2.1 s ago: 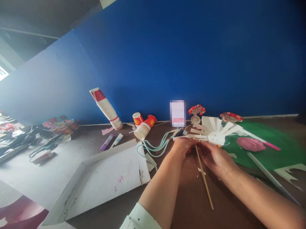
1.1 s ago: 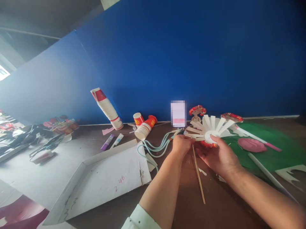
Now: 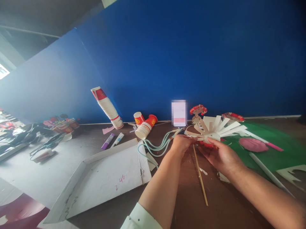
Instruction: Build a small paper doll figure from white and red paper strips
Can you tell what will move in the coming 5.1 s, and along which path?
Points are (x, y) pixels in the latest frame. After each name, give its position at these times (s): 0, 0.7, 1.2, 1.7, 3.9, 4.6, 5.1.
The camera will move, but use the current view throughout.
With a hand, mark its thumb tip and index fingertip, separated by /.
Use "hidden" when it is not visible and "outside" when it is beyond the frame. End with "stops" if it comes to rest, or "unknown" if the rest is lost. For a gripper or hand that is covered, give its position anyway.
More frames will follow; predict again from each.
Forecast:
thin wooden stick: (200, 175) (204, 177) (205, 177) (206, 178) (206, 176) (203, 177) (202, 177)

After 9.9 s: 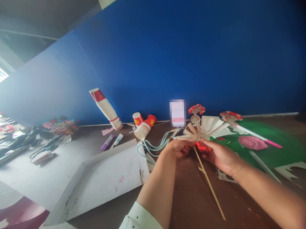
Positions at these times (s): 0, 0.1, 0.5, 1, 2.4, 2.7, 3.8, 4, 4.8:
thin wooden stick: (209, 183) (208, 180) (206, 173) (208, 168) (205, 172) (208, 171) (212, 170) (213, 171) (213, 172)
fringed white and red paper cup: (203, 132) (203, 131) (201, 129) hidden (203, 131) (204, 132) (209, 129) (209, 129) (212, 130)
right hand: (199, 140)/(198, 141) (199, 139)/(198, 140) (193, 144)/(190, 140) unknown

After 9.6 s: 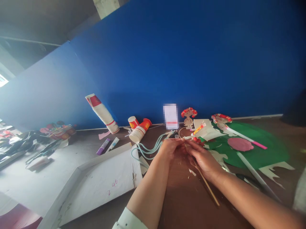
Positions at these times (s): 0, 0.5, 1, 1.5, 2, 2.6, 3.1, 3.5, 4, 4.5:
left hand: (186, 138)/(184, 141) (184, 140)/(183, 140) (184, 141)/(183, 140) (186, 140)/(183, 142) (186, 140)/(183, 143) (186, 142)/(183, 143) (186, 141)/(181, 142) (183, 143)/(183, 144) (184, 144)/(182, 145) (185, 142)/(181, 142)
right hand: (184, 147)/(182, 139) (184, 148)/(184, 140) (184, 148)/(184, 140) (184, 148)/(183, 139) (183, 149)/(182, 141) (183, 150)/(180, 143) (183, 150)/(181, 142) (182, 150)/(179, 145) stops

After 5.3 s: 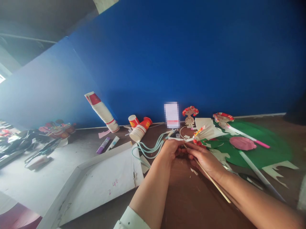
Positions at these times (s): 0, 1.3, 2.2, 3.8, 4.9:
fringed white and red paper cup: (204, 132) (203, 132) (202, 132) (197, 131) (196, 130)

